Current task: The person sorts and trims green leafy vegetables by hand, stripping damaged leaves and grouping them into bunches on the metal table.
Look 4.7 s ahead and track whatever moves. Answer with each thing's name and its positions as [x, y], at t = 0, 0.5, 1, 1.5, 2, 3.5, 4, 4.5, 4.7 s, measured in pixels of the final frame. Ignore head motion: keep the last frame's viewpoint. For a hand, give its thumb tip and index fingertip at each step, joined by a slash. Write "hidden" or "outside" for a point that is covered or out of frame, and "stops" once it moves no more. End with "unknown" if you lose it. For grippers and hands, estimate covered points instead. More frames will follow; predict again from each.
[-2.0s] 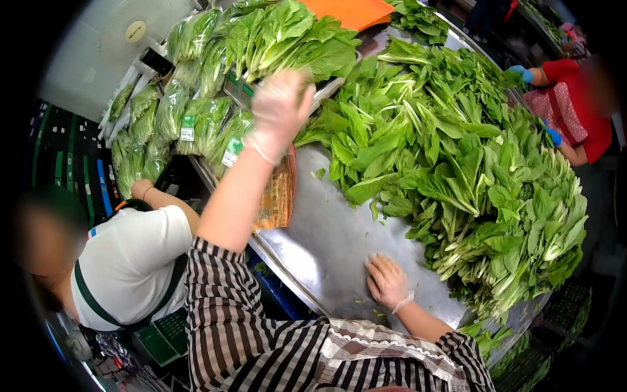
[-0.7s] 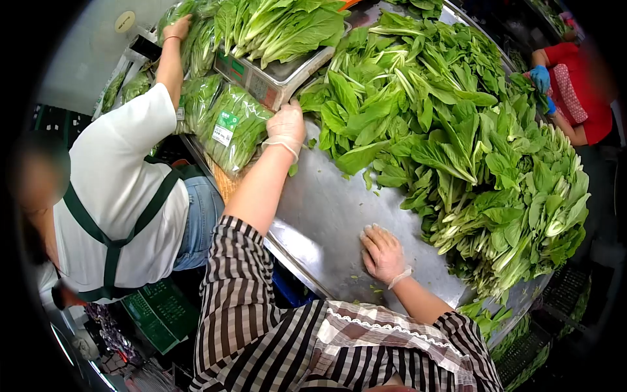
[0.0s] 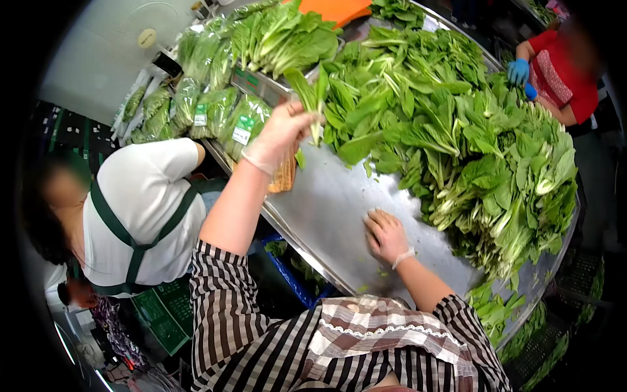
small bok choy sprig: [311, 96] [302, 58] hidden hidden hidden hidden hidden hidden hidden
bunch of leafy greens: hidden hidden hidden hidden hidden [506, 256] [446, 262] [430, 260] [423, 258]
left hand: [316, 113]/[320, 107] [308, 73]/[299, 64] [327, 189]/[323, 172] [410, 289]/[419, 271] [432, 320]/[443, 307] [457, 268]/[466, 283] [453, 274]/[459, 269] [424, 271]/[431, 267] [416, 258]/[427, 262]
right hand: [372, 233]/[369, 218] [372, 231]/[369, 217] [373, 236]/[370, 221] [424, 281]/[425, 274] [448, 318]/[452, 312] [483, 274]/[488, 274] [468, 292]/[473, 290] [528, 202]/[538, 186] [534, 226]/[541, 215]

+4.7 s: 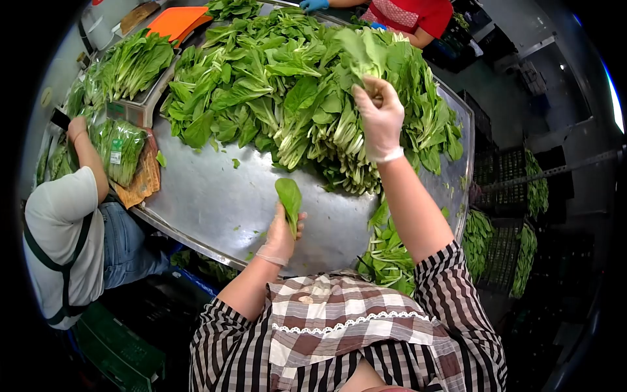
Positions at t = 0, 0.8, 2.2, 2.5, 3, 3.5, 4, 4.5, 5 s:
bunch of leafy greens: [289, 201] [311, 212] [316, 213] [296, 207] [299, 202] [316, 191] [326, 193] [308, 187] [325, 201]
single green leaf: hidden hidden [380, 240] [364, 248] [370, 248] stops
left hand: [280, 202]/[297, 206] [320, 226]/[316, 224] [339, 236]/[339, 225] [320, 224]/[322, 217] [320, 221]/[322, 216] [340, 214]/[339, 204] [339, 218]/[337, 209] [330, 215]/[328, 205] [338, 226]/[338, 216]
right hand: [356, 90]/[363, 82] [329, 236]/[333, 237] [346, 243]/[349, 243] [374, 264]/[376, 249] [381, 163]/[376, 167] [357, 215]/[360, 218] [354, 228]/[359, 227] [361, 191]/[357, 192] [344, 234]/[349, 235]

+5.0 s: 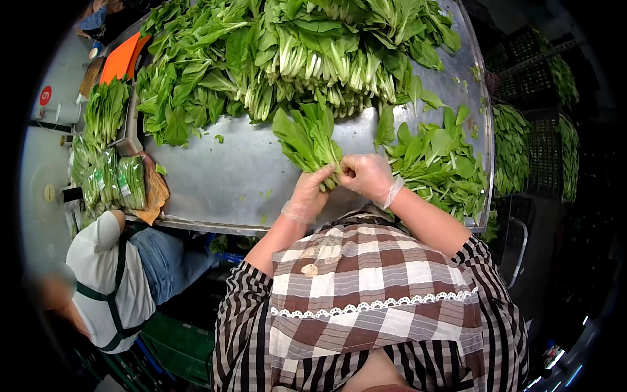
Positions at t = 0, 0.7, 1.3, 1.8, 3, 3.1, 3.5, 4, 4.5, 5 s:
bunch of leafy greens: [310, 142] [302, 135] [314, 137] [256, 165] [270, 171] [270, 171] [270, 171] [270, 171] [261, 165] [245, 167]
large bok choy plant: hidden hidden hidden [340, 50] [332, 121] [329, 125] [327, 135] [295, 154] [289, 168] [279, 166]
left hand: [330, 165]/[331, 153] [324, 159]/[326, 153] [330, 165]/[330, 153] [268, 187]/[253, 178] [343, 157]/[341, 149] [340, 160]/[341, 150] [340, 169]/[343, 152] [331, 175]/[331, 157] [294, 199]/[284, 186] [276, 200]/[259, 186]
right hand: [341, 172]/[348, 172] [368, 82]/[370, 92] [338, 183]/[341, 187] [340, 79]/[352, 81] [356, 174]/[361, 175] [359, 173]/[362, 174] [346, 178]/[350, 175] [345, 173]/[348, 169] [364, 190]/[364, 165] [405, 198]/[411, 176]

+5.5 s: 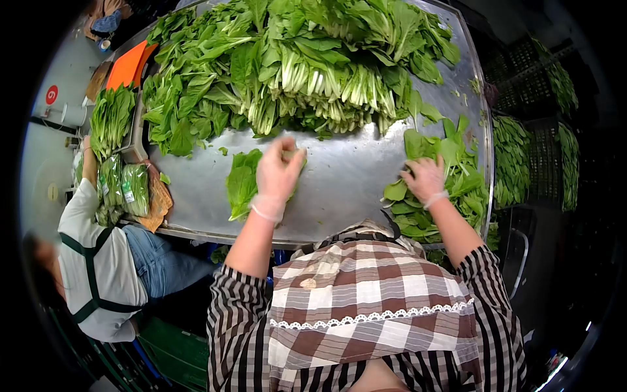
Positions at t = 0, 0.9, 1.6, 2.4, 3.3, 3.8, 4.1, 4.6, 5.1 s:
large bok choy plant: [279, 183] [267, 192] stops
bunch of leafy greens: hidden [337, 131] [293, 167] [278, 168] [315, 166] [287, 173] [298, 158] [307, 151] [274, 162]
left hand: [303, 150]/[291, 141] [341, 185]/[334, 176] [322, 167]/[327, 161] [306, 165]/[311, 162] [325, 178]/[330, 174] [294, 177]/[305, 174] [304, 161]/[319, 159] [325, 165]/[325, 155] [289, 166]/[296, 158]
right hand: [402, 175]/[407, 163] [331, 169]/[330, 166] [335, 178]/[334, 178] [297, 90]/[294, 100] [344, 206]/[346, 205] [361, 176]/[369, 173] [335, 95]/[346, 95] [335, 181]/[346, 177] [300, 107]/[303, 111]

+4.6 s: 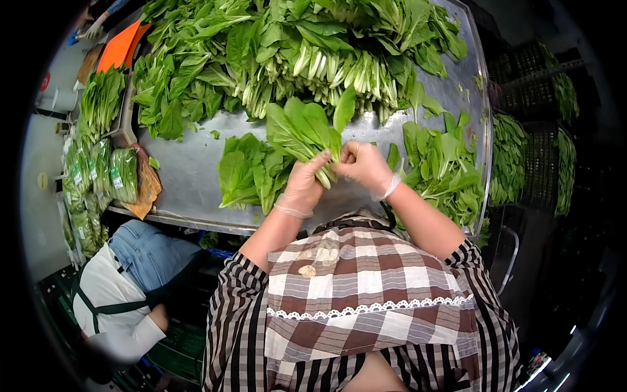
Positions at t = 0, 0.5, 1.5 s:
bunch of leafy greens: [306, 137] [270, 147] [312, 139]
left hand: [324, 152]/[323, 142] [286, 152]/[293, 144] [333, 170]/[333, 159]
right hand: [333, 169]/[344, 165] [301, 91]/[304, 95] [347, 182]/[344, 187]

